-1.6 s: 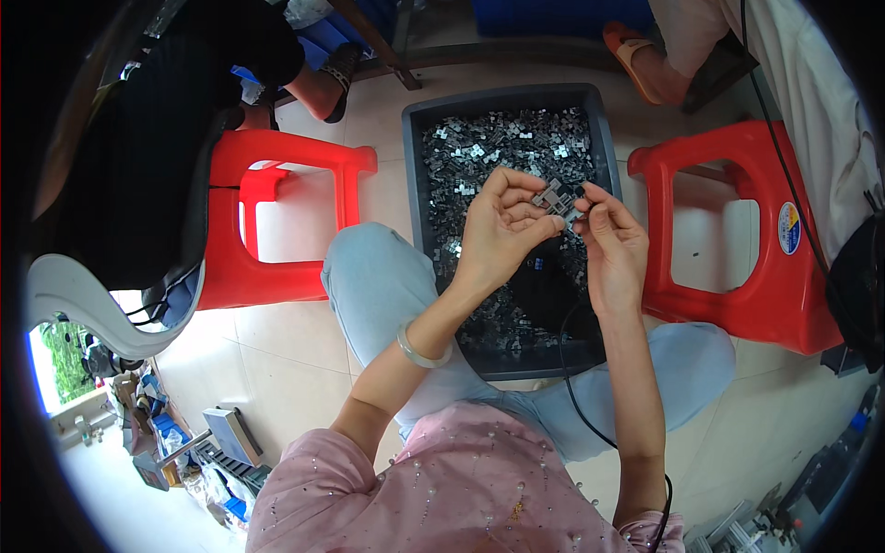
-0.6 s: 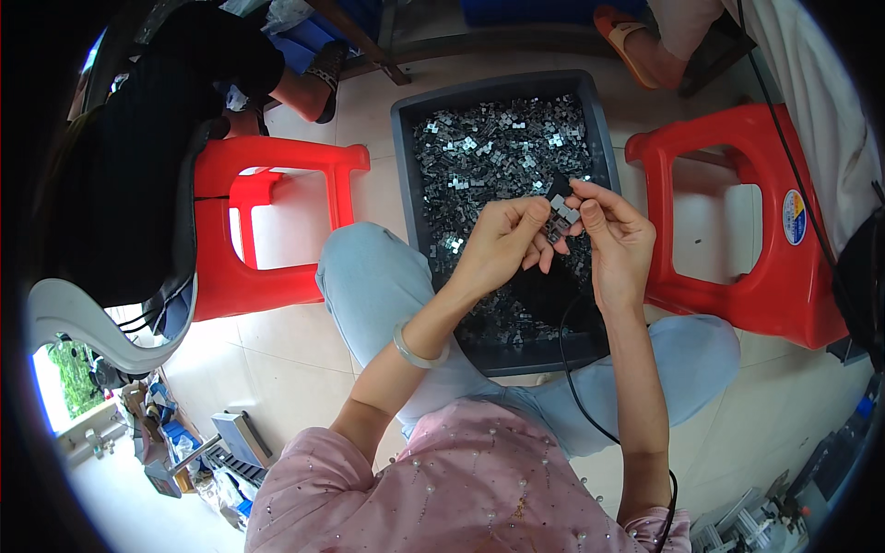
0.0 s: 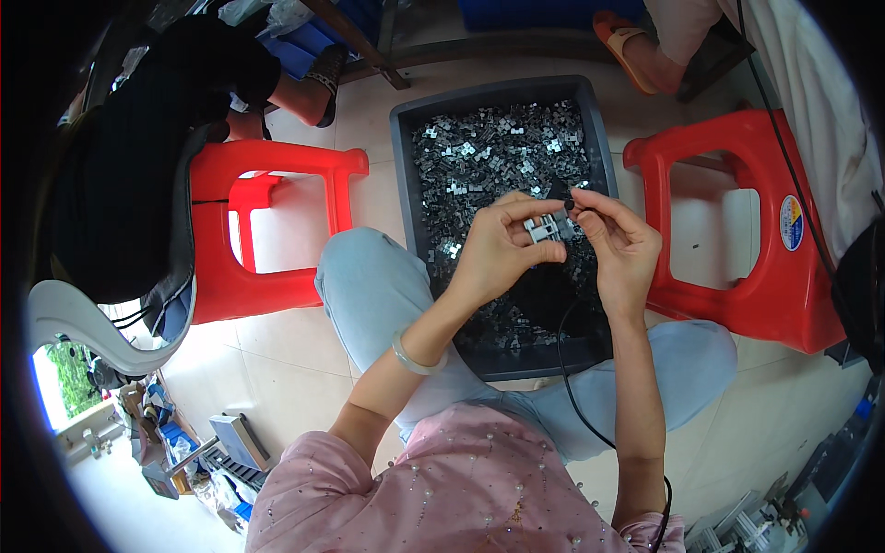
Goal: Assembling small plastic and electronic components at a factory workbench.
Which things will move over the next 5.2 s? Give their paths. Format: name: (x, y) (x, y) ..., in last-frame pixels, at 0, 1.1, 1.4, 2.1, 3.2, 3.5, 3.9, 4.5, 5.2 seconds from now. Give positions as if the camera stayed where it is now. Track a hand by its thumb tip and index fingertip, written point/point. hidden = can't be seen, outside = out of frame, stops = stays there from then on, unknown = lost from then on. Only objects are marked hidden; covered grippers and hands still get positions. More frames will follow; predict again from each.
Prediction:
small metal bracket: (545, 228) (468, 167) (455, 154) (468, 199) (505, 156) (517, 141) (515, 137) (564, 203) (579, 216)
small black plastic roller: (570, 205) (620, 183) (633, 180) (641, 184) (645, 183) (637, 164) (636, 179) (625, 200) hidden
left hand: (565, 249)/(563, 208) (462, 160)/(476, 148) (443, 154)/(449, 143) (462, 176)/(462, 170) (501, 161)/(501, 161) (510, 133)/(521, 125) (485, 117)/(534, 102) (554, 203)/(580, 184) (566, 218)/(582, 194)
right hand: (580, 213)/(578, 190) (628, 200)/(622, 182) (641, 197)/(635, 181) (649, 201)/(641, 184) (657, 196)/(650, 182) (649, 186)/(639, 168) (648, 194)/(638, 175) (636, 211)/(635, 195) (604, 218)/(609, 205)

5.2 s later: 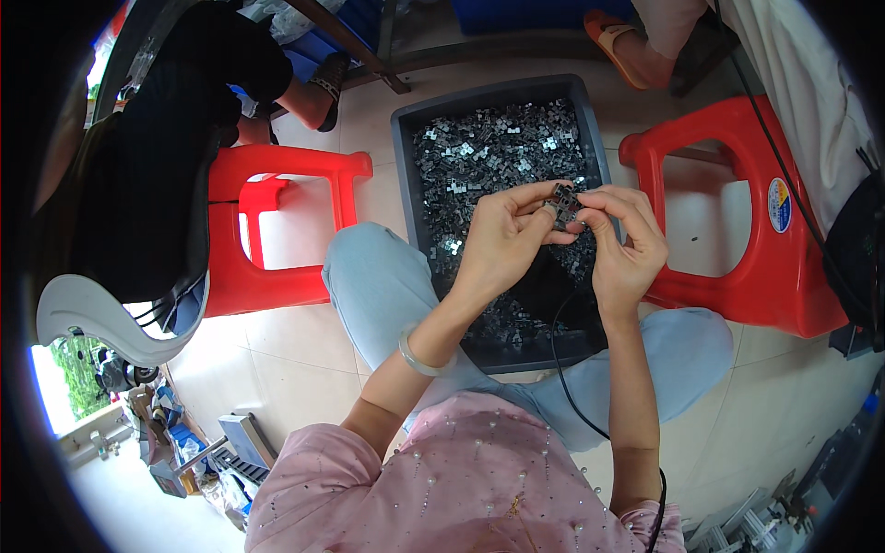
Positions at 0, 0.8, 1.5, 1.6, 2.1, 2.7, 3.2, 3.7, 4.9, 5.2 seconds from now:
small metal bracket: (561, 206) (576, 204) (581, 213) (581, 210) (576, 214) (569, 214) (489, 179) (376, 176) (410, 163) (413, 168)
small black plastic roller: hidden hidden (596, 208) (595, 205) (592, 212) (584, 213) hidden hidden (420, 151) (423, 157)
left hand: (550, 208)/(565, 186) (569, 202)/(581, 188) (576, 217)/(584, 195) (576, 217)/(584, 195) (568, 218)/(578, 200) (559, 210)/(573, 198) (473, 169)/(491, 154) (354, 165)/(373, 147) (402, 163)/(407, 133) (404, 171)/(409, 138)
right hand: (585, 208)/(589, 194) (588, 209)/(602, 182) (598, 210)/(601, 187) (600, 212)/(604, 187) (593, 217)/(600, 197) (582, 217)/(591, 199) (513, 173)/(509, 159) (389, 160)/(387, 152) (431, 148)/(422, 140) (433, 153)/(423, 147)

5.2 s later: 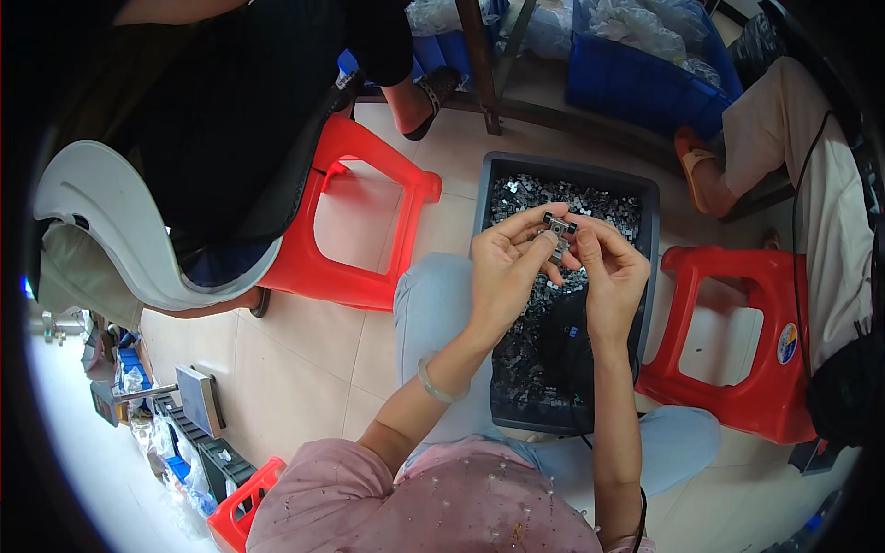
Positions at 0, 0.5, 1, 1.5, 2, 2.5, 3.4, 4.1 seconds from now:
small metal bracket: (559, 234) (567, 221) (618, 92) (683, 139) (636, 141) (567, 89) (451, 144) (522, 195)
small black plastic roller: (571, 228) (597, 166) (628, 75) (699, 131) (652, 130) hidden hidden hidden
left hand: (553, 234)/(563, 205) (559, 226)/(566, 195) (617, 60)/(629, 63) (671, 143)/(683, 115) (626, 150)/(637, 120) (555, 99)/(568, 73) (442, 155)/(457, 126) (505, 195)/(520, 169)
right hand: (583, 230)/(572, 218) (588, 227)/(580, 213) (649, 228)/(637, 216) (711, 154)/(728, 135) (676, 145)/(688, 112) (677, 23)/outside unknown

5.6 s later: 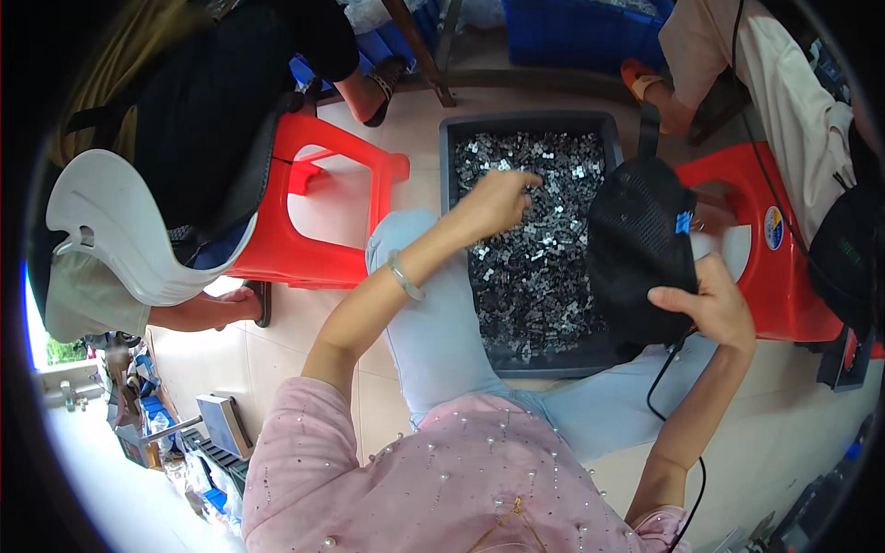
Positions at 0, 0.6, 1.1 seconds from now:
black pouch with blue tag and cable: (642, 252) (597, 287) (560, 373)
left hand: (523, 201)/(534, 184) (401, 254)/(405, 239) (383, 308)/(387, 279)
right hand: (653, 298)/(664, 289) (576, 347)/(589, 347) (573, 416)/(576, 413)

